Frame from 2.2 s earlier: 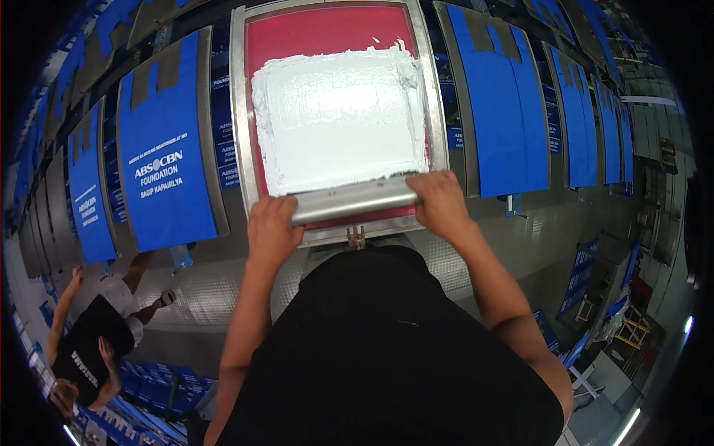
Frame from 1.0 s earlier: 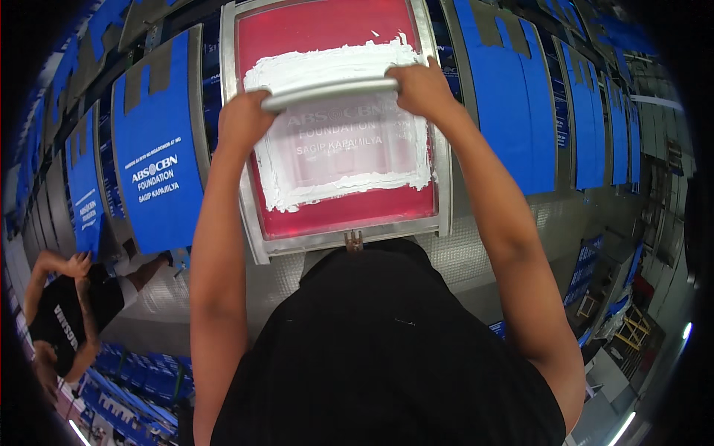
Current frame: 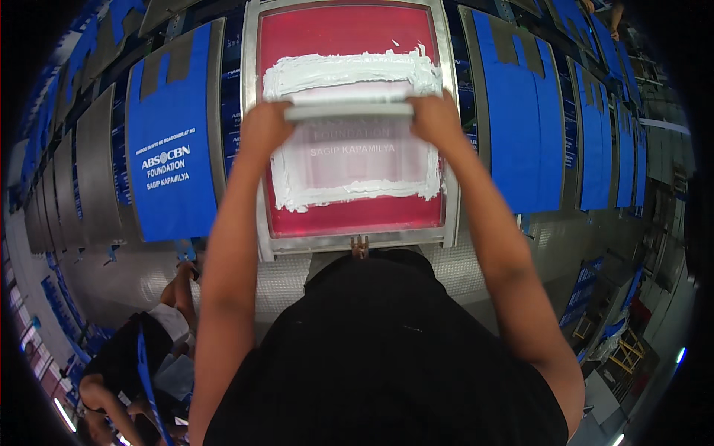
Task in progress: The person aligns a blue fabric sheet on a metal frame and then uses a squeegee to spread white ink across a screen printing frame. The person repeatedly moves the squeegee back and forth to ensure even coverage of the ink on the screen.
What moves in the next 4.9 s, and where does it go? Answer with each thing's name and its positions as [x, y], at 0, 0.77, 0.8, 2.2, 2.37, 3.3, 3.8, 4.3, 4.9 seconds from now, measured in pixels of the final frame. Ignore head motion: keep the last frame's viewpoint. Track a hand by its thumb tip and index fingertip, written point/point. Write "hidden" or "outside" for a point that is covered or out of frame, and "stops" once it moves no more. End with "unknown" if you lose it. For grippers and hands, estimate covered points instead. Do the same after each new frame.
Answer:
metal-handled squeegee: [349, 113] [341, 65] [339, 63] [346, 195] [354, 186] [559, 186] [554, 173] [425, 155] [363, 147]
red screen printing frame: [351, 120] [351, 120] [351, 120] [351, 122] [353, 125] [542, 144] [543, 143] [411, 124] [359, 134]
left hand: [293, 127]/[290, 110] [292, 81]/[280, 63] [286, 76]/[273, 55] [361, 243]/[355, 258] [351, 246]/[342, 254] [481, 185]/[462, 163] [503, 186]/[481, 168] [298, 192]/[288, 181] [246, 184]/[243, 177]
right hand: [420, 121]/[407, 106] [418, 70]/[402, 56] [418, 64]/[401, 50] [410, 197]/[404, 176] [429, 188]/[428, 168] [602, 218]/[604, 203] [597, 198]/[595, 183] [498, 165]/[497, 149] [444, 156]/[445, 136]

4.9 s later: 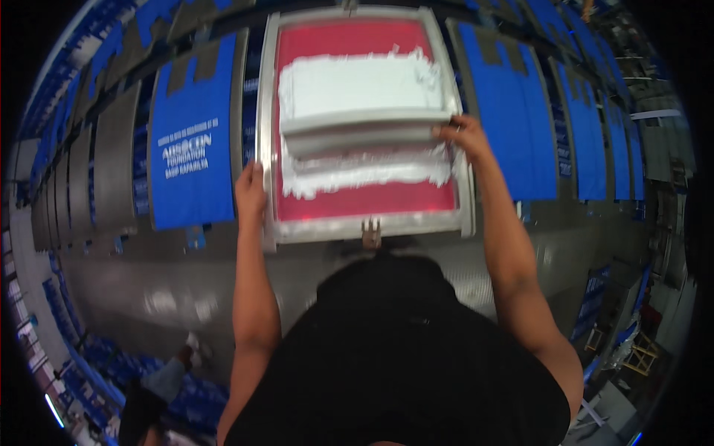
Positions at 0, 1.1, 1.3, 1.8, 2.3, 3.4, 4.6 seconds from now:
metal-handled squeegee: [367, 130] [367, 167] [362, 102] [367, 181] [360, 112] [363, 142] [342, 89]
left hand: [262, 160]/[259, 158] [308, 174]/[311, 159] [304, 111]/[304, 97] [307, 193]/[310, 174] [309, 125]/[308, 108] [307, 149]/[312, 132] [369, 233]/[366, 251]
right hand: [437, 134]/[438, 121] [435, 172]/[425, 161] [427, 106]/[418, 99] [429, 183]/[419, 168] [420, 118]/[408, 105] [424, 147]/[412, 133] [396, 94]/[377, 81]

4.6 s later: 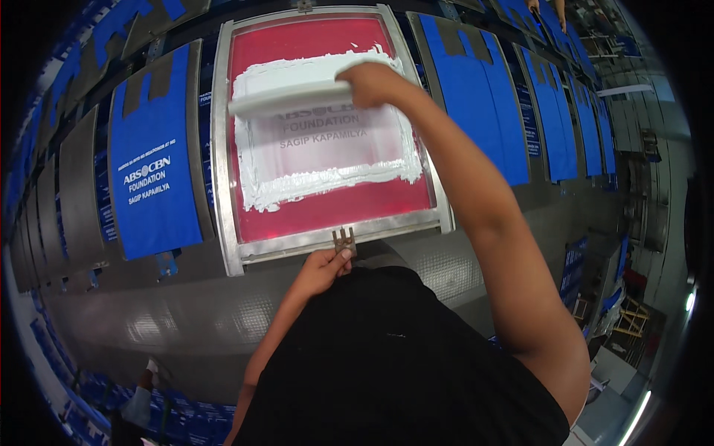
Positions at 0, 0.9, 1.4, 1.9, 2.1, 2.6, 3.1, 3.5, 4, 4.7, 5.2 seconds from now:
metal-handled squeegee: [303, 98] [326, 143] [426, 137] [487, 142] [489, 137] [482, 141] [483, 142] [494, 170] [499, 110] [506, 183] [485, 96]
red screen printing frame: [324, 126] [333, 119] [415, 112] [478, 127] [477, 128] [474, 123] [475, 128] [470, 125] stops
left hand: [349, 251]/[348, 270] [228, 196]/[221, 198] [310, 177]/[294, 170] [423, 163]/[406, 156] [424, 160]/[405, 155] [419, 157]/[398, 154] [416, 157]/[395, 154] [479, 178]/[470, 159] [469, 112]/[470, 98] [474, 199]/[478, 180] [454, 107]/[453, 92]
right hand: [363, 99]/[342, 85] [384, 142]/[386, 136] [489, 141]/[484, 133] [529, 146]/[525, 138] [532, 144]/[526, 136] [527, 145]/[521, 137] [526, 146]/[520, 135] [539, 170]/[534, 157] [529, 120]/[522, 108] [534, 186]/[527, 173] [516, 112]/[508, 102]

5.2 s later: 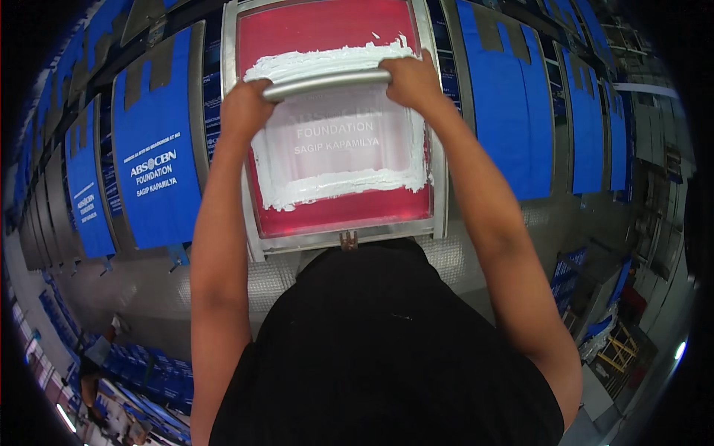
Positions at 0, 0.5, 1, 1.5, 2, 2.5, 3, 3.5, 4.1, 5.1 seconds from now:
metal-handled squeegee: [328, 84] [332, 112] [338, 143] [348, 195] [347, 194] [325, 62] [314, 50] [334, 182] [337, 196] [338, 199]
left hand: [272, 113]/[271, 94] [274, 133]/[274, 118] [276, 158]/[279, 141] [285, 205]/[288, 186] [281, 202]/[285, 184] [275, 77]/[263, 59] [354, 252]/[356, 259] [358, 252]/[359, 266] [346, 245]/[347, 257] [348, 262]/[342, 260]
right hand: [397, 94]/[386, 81] [400, 118]/[388, 103] [406, 144]/[391, 128] [414, 188]/[398, 170] [417, 187]/[399, 169] [403, 61]/[384, 46] [375, 45]/[359, 33] [390, 179]/[367, 160] [409, 191]/[398, 176] [412, 198]/[401, 179]

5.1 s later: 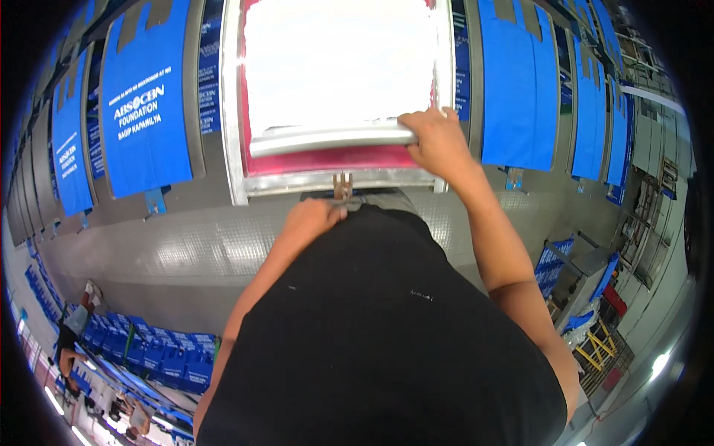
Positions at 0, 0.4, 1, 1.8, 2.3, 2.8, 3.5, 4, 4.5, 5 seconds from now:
metal-handled squeegee: [335, 138] [344, 105] [343, 129] [337, 34] [337, 6] [340, 59] outside [322, 40] [334, 131] [340, 85]
left hand: [340, 211]/[333, 209] [267, 114]/[270, 99] [274, 143]/[274, 122] [277, 59]/[269, 44] [285, 29]/[276, 16] [285, 71]/[281, 56] [350, 201]/[351, 210] [356, 195]/[358, 218] [346, 192]/[345, 213] [204, 139]/[201, 136]
right hand: [416, 144]/[406, 123] [414, 112]/[406, 99] [419, 130]/[404, 114] [411, 58]/[396, 41] [405, 27]/[391, 14] [408, 71]/[397, 57] outside [391, 53]/[369, 36] [412, 132]/[405, 113] [406, 87]/[404, 79]

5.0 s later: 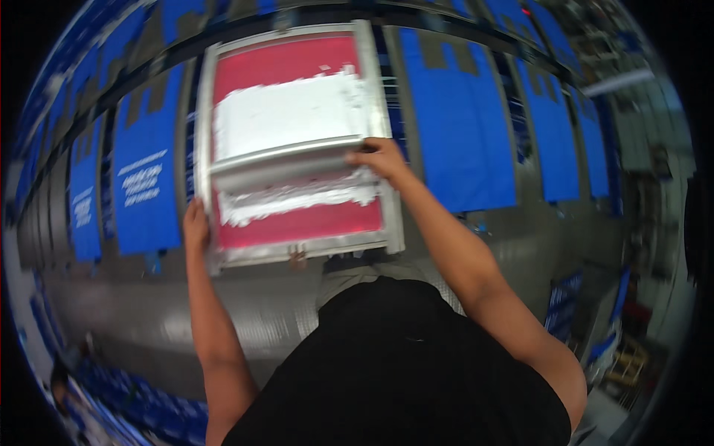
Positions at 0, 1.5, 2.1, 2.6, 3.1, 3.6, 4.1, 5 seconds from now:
metal-handled squeegee: [290, 164] [453, 163] [457, 188] [463, 148] [468, 204] [451, 167] [461, 205] [452, 148]
red screen printing frame: [293, 143] [448, 147] stops
left hand: [190, 208]/[189, 205] [364, 176]/[346, 171] [391, 190]/[369, 174] [419, 149]/[423, 137] [424, 215]/[428, 198] [408, 176]/[414, 164] [414, 213]/[424, 196] [410, 159]/[407, 143]
right hand: [345, 159]/[347, 152] [505, 167]/[500, 158] [511, 188]/[508, 175] [503, 158]/[495, 148] [505, 205]/[497, 193] [488, 175]/[481, 161] [497, 204]/[490, 193] [498, 160]/[485, 149]

